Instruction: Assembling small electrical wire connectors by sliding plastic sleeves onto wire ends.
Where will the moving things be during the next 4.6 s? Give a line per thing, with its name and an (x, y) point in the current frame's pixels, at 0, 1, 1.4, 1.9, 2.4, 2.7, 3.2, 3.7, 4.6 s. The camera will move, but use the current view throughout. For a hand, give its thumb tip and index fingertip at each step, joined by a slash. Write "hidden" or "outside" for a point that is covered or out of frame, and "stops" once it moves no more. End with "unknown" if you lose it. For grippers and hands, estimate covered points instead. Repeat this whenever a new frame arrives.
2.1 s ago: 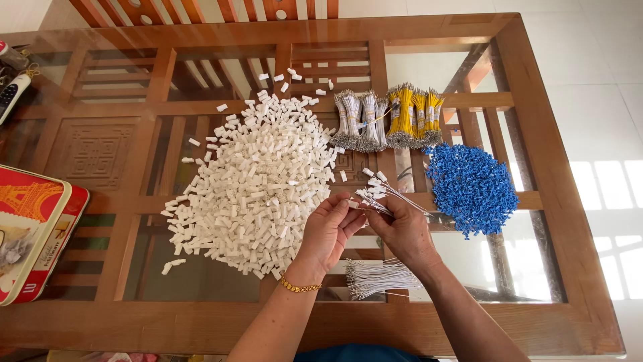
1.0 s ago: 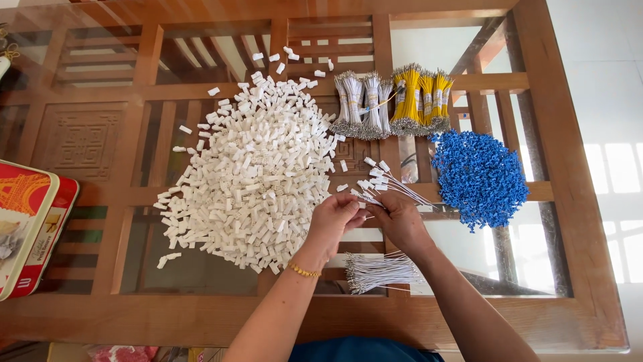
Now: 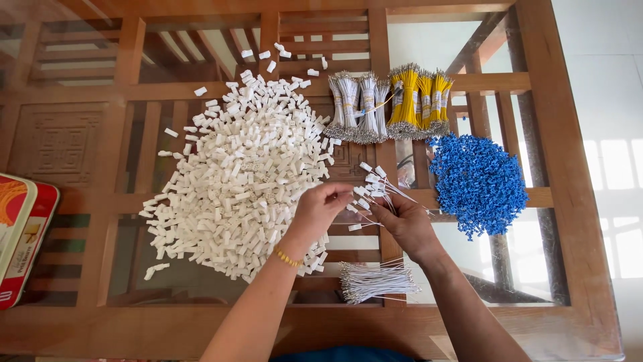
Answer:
bunch of white wires with connectors: (370, 211) (375, 228) (376, 222) (371, 225) (372, 218) (374, 220) (389, 208) (390, 216) (389, 218)
left hand: (352, 198)/(353, 190) (351, 227)/(355, 221) (351, 222)/(354, 217) (355, 218)/(354, 217) (337, 204)/(335, 194) (340, 203)/(338, 200) (369, 209)/(373, 201) (371, 215)/(374, 213) (373, 229)/(374, 231)
right hand: (371, 208)/(371, 207) (374, 242)/(373, 235) (376, 234)/(375, 231) (366, 233)/(369, 225) (378, 217)/(375, 211) (384, 210)/(383, 202) (386, 212)/(384, 211) (386, 215)/(383, 213) (386, 225)/(382, 228)

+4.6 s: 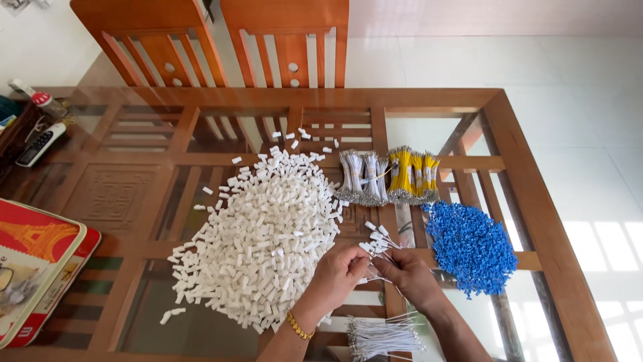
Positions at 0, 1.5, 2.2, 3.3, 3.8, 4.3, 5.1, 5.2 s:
white plastic connector sleeve: hidden hidden hidden (341, 254) (353, 248) (351, 248) (356, 248) (357, 250)
left hand: (364, 264)/(365, 266) (352, 255)/(361, 249) (353, 256)/(359, 250) (344, 260)/(340, 258) (347, 242)/(344, 239) (345, 241)/(347, 234) (349, 245)/(346, 241) (349, 246)/(347, 242)
right hand: (378, 266)/(374, 269) (371, 266)/(372, 262) (372, 266)/(370, 263) (373, 259)/(371, 249) (371, 256)/(370, 253) (368, 258)/(370, 254) (366, 253)/(365, 253) (365, 254)/(364, 254)

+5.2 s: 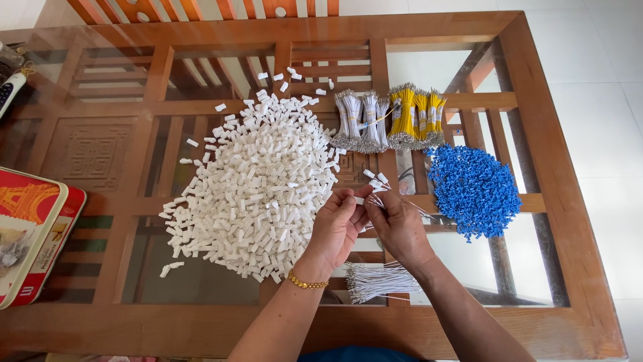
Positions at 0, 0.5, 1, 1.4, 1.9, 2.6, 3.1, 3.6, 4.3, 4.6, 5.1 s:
bunch of white wires with connectors: (376, 204) (368, 214) (369, 210) (379, 212) (384, 212) (386, 212) (385, 212) (394, 206) (378, 200) (360, 203) (341, 194)
white plastic connector sleeve: hidden hidden hidden (367, 212) (369, 207) (357, 200) (360, 202) (368, 203) (356, 199) hidden hidden
left hand: (350, 197)/(348, 193) (328, 220)/(327, 212) (326, 213)/(326, 214) (367, 215)/(368, 211) (362, 208)/(369, 203) (352, 201)/(352, 191) (354, 198)/(354, 193) (362, 200)/(358, 195) (355, 201)/(346, 194) (335, 203)/(332, 193) (309, 234)/(316, 231)
right hand: (367, 205)/(367, 204) (371, 209)/(369, 203) (371, 215)/(373, 215) (369, 218)/(372, 218) (374, 215)/(374, 213) (376, 214)/(381, 211) (376, 214)/(382, 213) (378, 214)/(380, 211) (366, 209)/(367, 205) (365, 201)/(365, 197) (371, 216)/(370, 206)

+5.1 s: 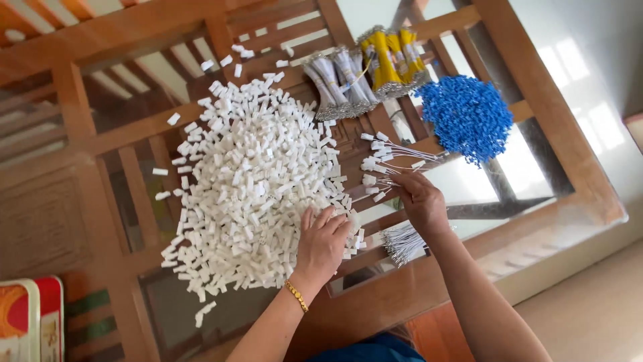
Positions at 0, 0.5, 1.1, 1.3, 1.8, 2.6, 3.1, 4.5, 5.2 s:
white plastic connector sleeve: hidden hidden hidden hidden hidden (336, 196) (346, 202) (368, 187) hidden
single white wire: hidden hidden (385, 211) (384, 206) (379, 196) (360, 194) (366, 203) (382, 185) hidden
left hand: (345, 232)/(350, 226) (357, 247)/(359, 231) (361, 249)/(353, 242) (363, 252)/(353, 244) (367, 243)/(361, 241) (326, 204)/(323, 194) (337, 215)/(337, 205) (352, 229)/(356, 209) (343, 227)/(340, 218)
right hand: (396, 187)/(392, 178) (375, 201)/(374, 192) (381, 219)/(379, 214) (378, 213)/(376, 210) (372, 203)/(370, 200) (356, 208)/(357, 203) (358, 222)/(362, 214) (380, 187)/(377, 178) (369, 196)/(369, 190)

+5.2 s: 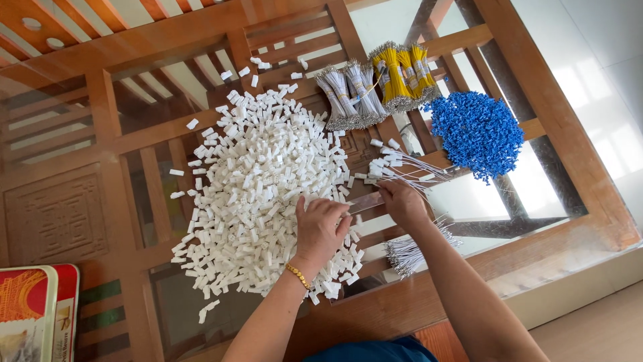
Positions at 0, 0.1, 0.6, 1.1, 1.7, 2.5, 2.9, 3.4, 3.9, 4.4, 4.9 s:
white plastic connector sleeve: (347, 205) (345, 208) (344, 223) (343, 236) (335, 239) (351, 223) (345, 221) (347, 223) (356, 219) (394, 183) hidden
single white wire: hidden (379, 188) (357, 227) (361, 232) (360, 243) (369, 232) (365, 233) (367, 227) (373, 222) (410, 184) hidden
left hand: (350, 217)/(347, 209) (343, 215)/(341, 204) (338, 230)/(341, 218) (340, 241)/(344, 229) (330, 243)/(338, 222) (345, 221)/(343, 216) (333, 215)/(331, 212) (336, 216)/(334, 209) (346, 213)/(343, 210) (346, 236)/(346, 226) (385, 215)/(384, 205)
right hand: (377, 193)/(378, 186) (379, 194)/(378, 188) (354, 234)/(356, 234) (352, 243)/(352, 239) (352, 250)/(357, 243) (357, 238)/(360, 234) (361, 236)/(371, 235) (356, 230)/(357, 227) (362, 225)/(368, 222) (404, 189)/(407, 190) (404, 200)/(408, 186)

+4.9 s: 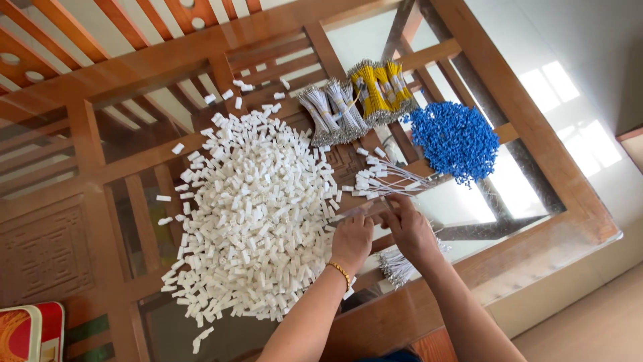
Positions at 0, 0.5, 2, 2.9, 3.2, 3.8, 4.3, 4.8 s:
white plastic connector sleeve: hidden (334, 205) (339, 230) hidden hidden hidden hidden hidden
single white wire: (388, 203) (358, 207) (358, 232) hidden hidden hidden hidden hidden
white plastic connector sleeve: hidden hidden hidden hidden hidden (342, 250) (337, 225) (347, 218)
single white wire: hidden hidden hidden hidden hidden (392, 245) (381, 228) (356, 232)
left hand: (370, 229)/(367, 219) (334, 215)/(331, 204) (338, 232)/(339, 218) (352, 240)/(349, 213) (349, 245)/(348, 240) (346, 258)/(339, 246) (341, 232)/(342, 214) (341, 208)/(341, 193)
right hand: (386, 214)/(388, 199) (364, 214)/(358, 206) (356, 235)/(354, 232) (357, 192)/(358, 190) (373, 200)/(371, 192) (395, 247)/(401, 247) (394, 235)/(389, 215) (362, 247)/(354, 239)

